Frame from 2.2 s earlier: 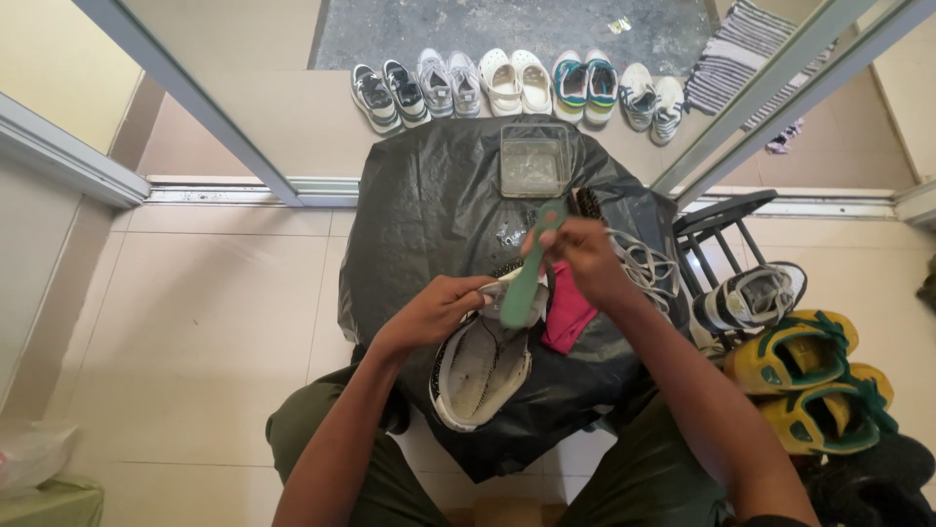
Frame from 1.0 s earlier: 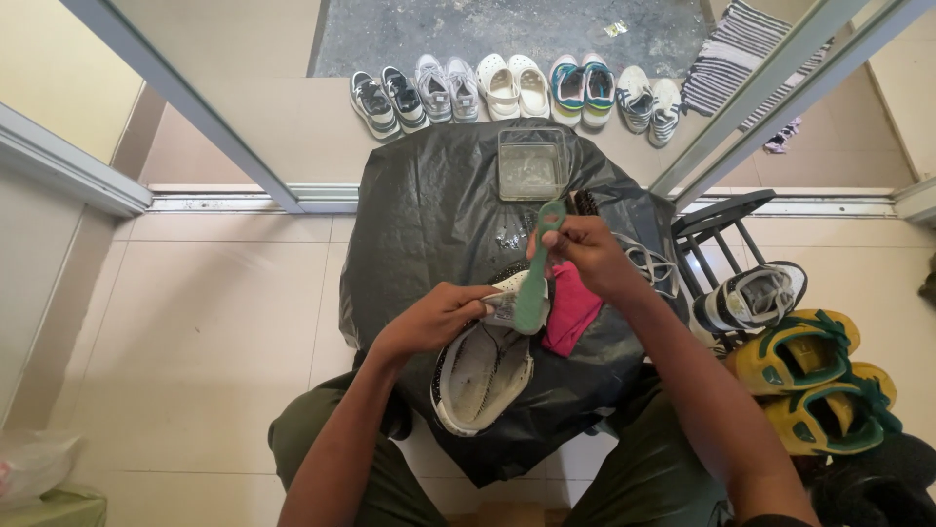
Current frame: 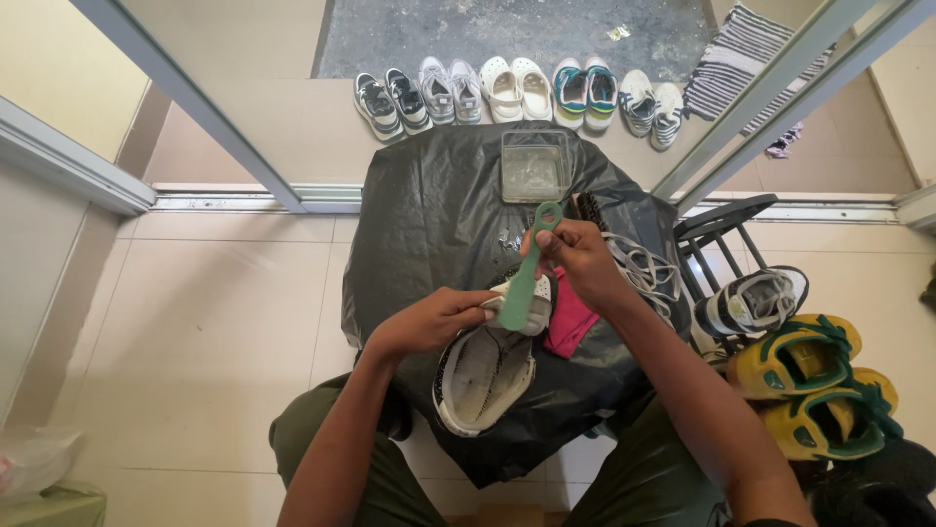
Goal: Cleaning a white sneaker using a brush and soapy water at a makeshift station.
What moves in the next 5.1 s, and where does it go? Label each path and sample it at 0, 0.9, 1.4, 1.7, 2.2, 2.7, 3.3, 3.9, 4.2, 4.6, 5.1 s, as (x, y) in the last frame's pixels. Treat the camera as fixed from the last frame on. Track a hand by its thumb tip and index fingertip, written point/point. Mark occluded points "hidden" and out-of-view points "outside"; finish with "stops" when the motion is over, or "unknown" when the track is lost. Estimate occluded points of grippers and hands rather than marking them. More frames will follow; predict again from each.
green scrubbing brush: (526, 274) (520, 290) (530, 270) (535, 265) (532, 283) (525, 294) (534, 267) (534, 263) (520, 291) (527, 286) (544, 264)
right hand: (536, 233)/(526, 255) (522, 252)/(521, 274) (541, 232)/(531, 253) (550, 228)/(536, 247) (532, 241)/(536, 267) (519, 254)/(528, 276) (544, 228)/(538, 253) (543, 231)/(533, 251) (516, 251)/(527, 276) (524, 248)/(532, 274) (559, 224)/(549, 248)

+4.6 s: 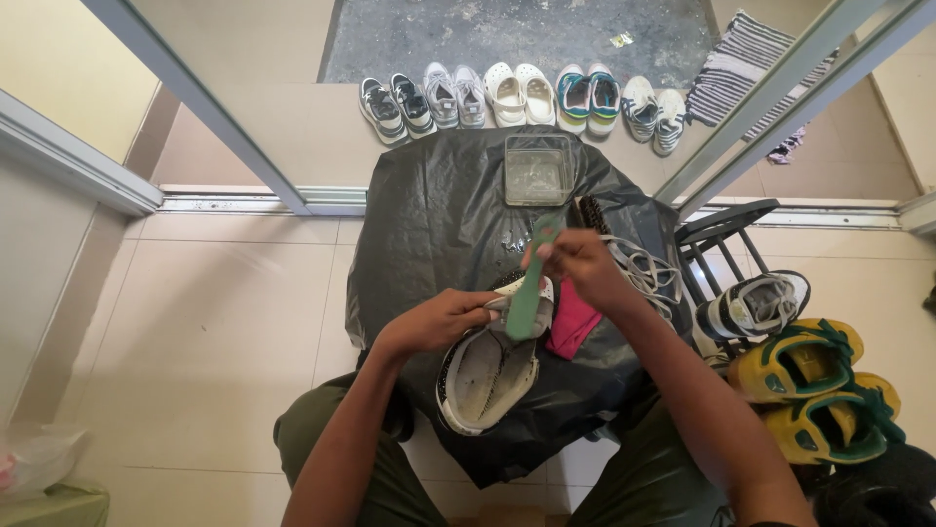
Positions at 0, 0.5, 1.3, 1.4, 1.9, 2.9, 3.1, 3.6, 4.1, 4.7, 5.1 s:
green scrubbing brush: (529, 285) (547, 265) (545, 264) (528, 299) (526, 289) (520, 288) (532, 259) (531, 272) (520, 292) (530, 275) (520, 295)
left hand: (493, 311)/(517, 304) (492, 311)/(517, 299) (492, 310)/(517, 296) (493, 309)/(519, 296) (491, 308)/(514, 296) (493, 307)/(490, 309) (492, 304)/(488, 308) (488, 308)/(504, 291) (487, 306)/(506, 284) (486, 306)/(504, 283) (491, 307)/(512, 283)
right hand: (527, 248)/(535, 274) (561, 225)/(552, 249) (555, 229)/(547, 251) (526, 266)/(534, 289) (529, 246)/(533, 274) (525, 248)/(528, 271) (550, 219)/(537, 235) (541, 230)/(536, 252) (522, 253)/(531, 278) (540, 234)/(531, 252) (517, 257)/(528, 284)

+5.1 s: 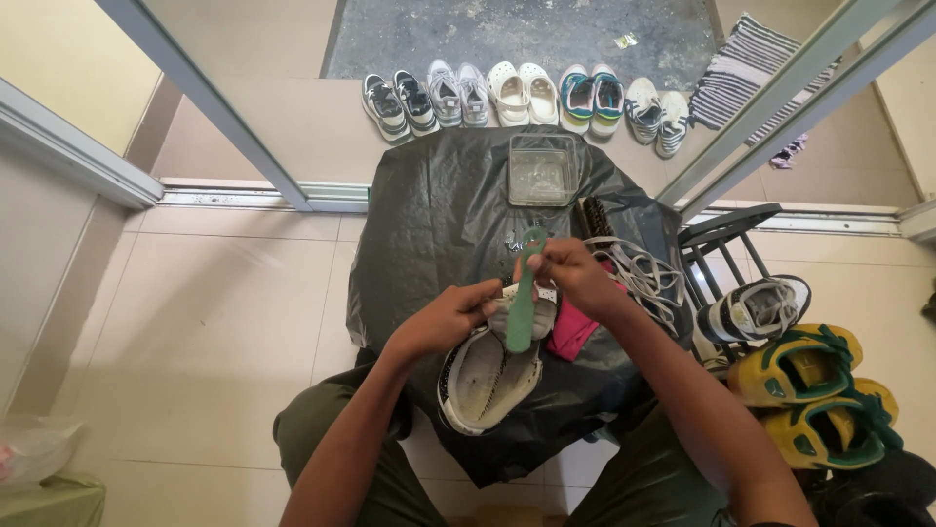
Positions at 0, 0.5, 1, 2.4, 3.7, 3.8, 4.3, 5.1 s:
green scrubbing brush: (524, 296) (533, 288) (544, 270) (547, 262) (576, 171) (576, 172) (576, 180) (581, 172)
left hand: (493, 307)/(514, 283) (488, 305)/(507, 284) (490, 307)/(508, 283) (489, 307)/(508, 285) (498, 332)/(515, 319) (496, 331)/(516, 323) (489, 326)/(497, 346) (494, 328)/(502, 328)
right hand: (522, 257)/(532, 284) (532, 247)/(544, 272) (554, 231)/(556, 256) (560, 218)/(563, 247) (573, 181)/(578, 174) (574, 181)/(578, 175) (575, 188)/(576, 185) (591, 181)/(589, 174)

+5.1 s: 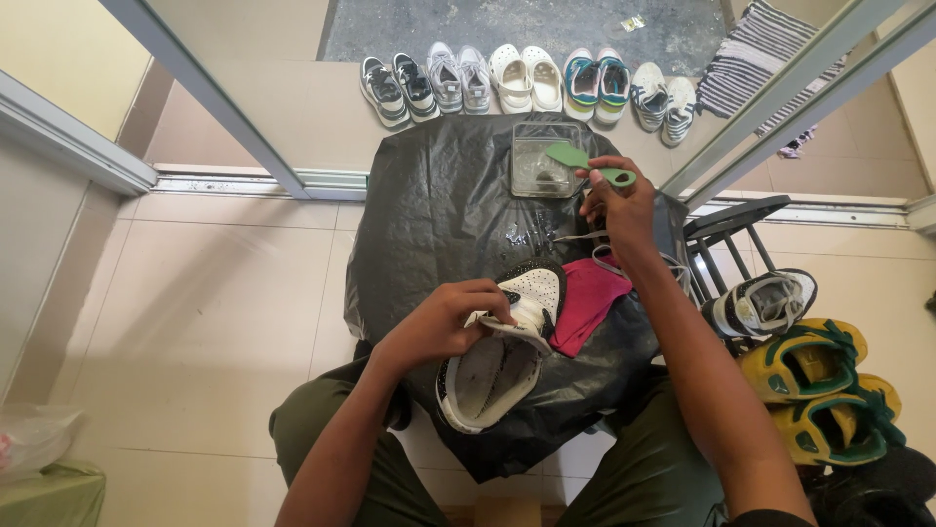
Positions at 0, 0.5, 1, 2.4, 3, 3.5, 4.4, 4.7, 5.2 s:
green scrubbing brush: (586, 162) (580, 166) (591, 161) (555, 263) (537, 298) (551, 265) (544, 288) (548, 284) (532, 302)
left hand: (495, 326)/(503, 326) (509, 332)/(509, 319) (510, 327)/(515, 316) (505, 281)/(513, 304) (503, 279)/(506, 302) stops
right hand: (596, 172)/(594, 165) (585, 174)/(583, 168) (594, 169)/(594, 161) (571, 197)/(565, 246) (523, 240)/(536, 283) (556, 210)/(551, 230) (533, 239)/(567, 250) (540, 231)/(571, 252) (526, 252)/(549, 272)

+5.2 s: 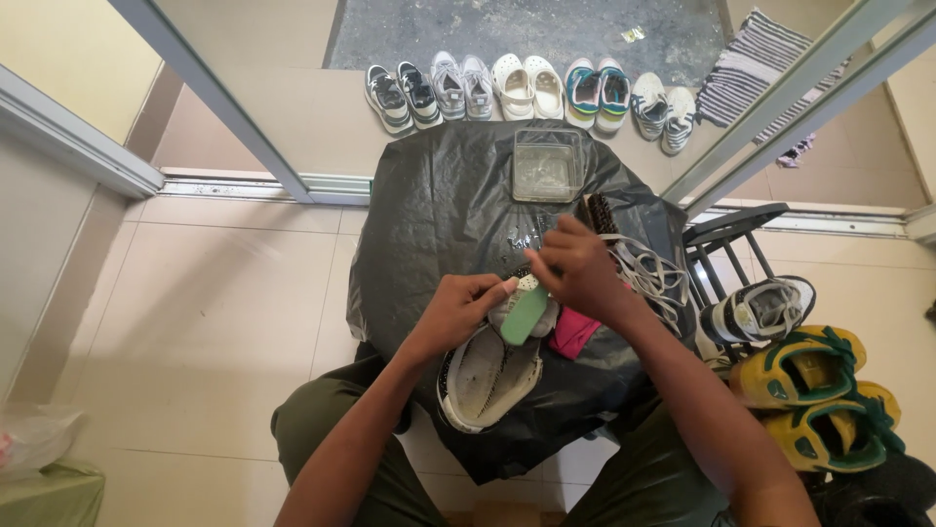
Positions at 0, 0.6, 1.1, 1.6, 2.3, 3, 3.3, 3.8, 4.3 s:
green scrubbing brush: (532, 303) (552, 270) (526, 312) (544, 280) (552, 283) (537, 292) (527, 311) (552, 272) (541, 310)
left hand: (507, 284)/(506, 308) (507, 280)/(500, 311) (508, 282)/(493, 315) (510, 283)/(490, 318) (506, 282)/(493, 314) (508, 279)/(485, 314) stops
right hand: (527, 254)/(550, 274) (562, 218)/(579, 244) (518, 257)/(540, 281) (556, 227)/(572, 252) (563, 229)/(576, 256) (551, 237)/(566, 264) (530, 257)/(546, 281) (572, 219)/(587, 249) (537, 258)/(554, 280)

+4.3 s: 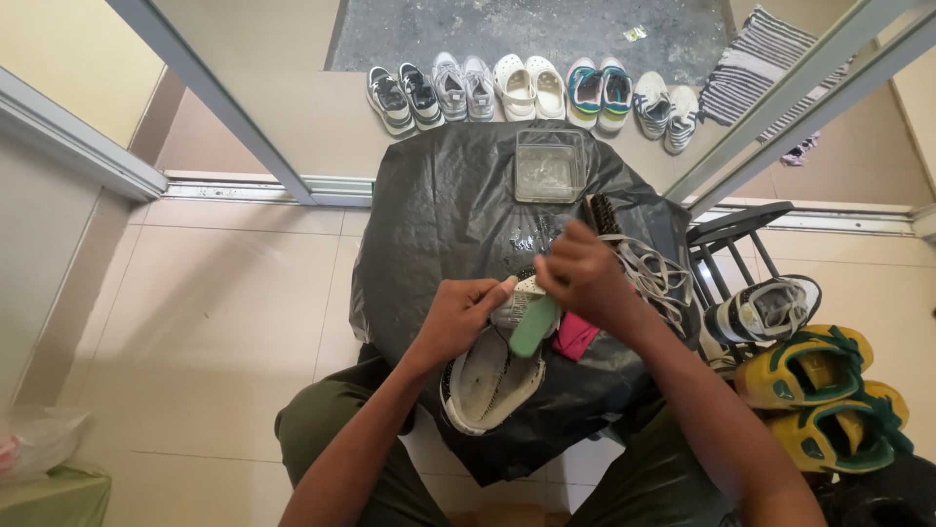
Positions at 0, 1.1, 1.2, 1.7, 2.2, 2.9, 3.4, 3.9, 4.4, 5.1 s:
green scrubbing brush: (543, 312) (533, 312) (531, 312) (554, 277) (529, 315) (545, 302) (538, 316) (557, 282) (536, 313) (535, 305)
right hand: (538, 260)/(555, 282) (534, 262)/(550, 286) (534, 260)/(549, 284) (577, 222)/(591, 254) (534, 261)/(548, 287) (554, 246)/(567, 272) (535, 265)/(554, 290) (576, 229)/(590, 255) (537, 264)/(553, 286) (545, 253)/(559, 279)

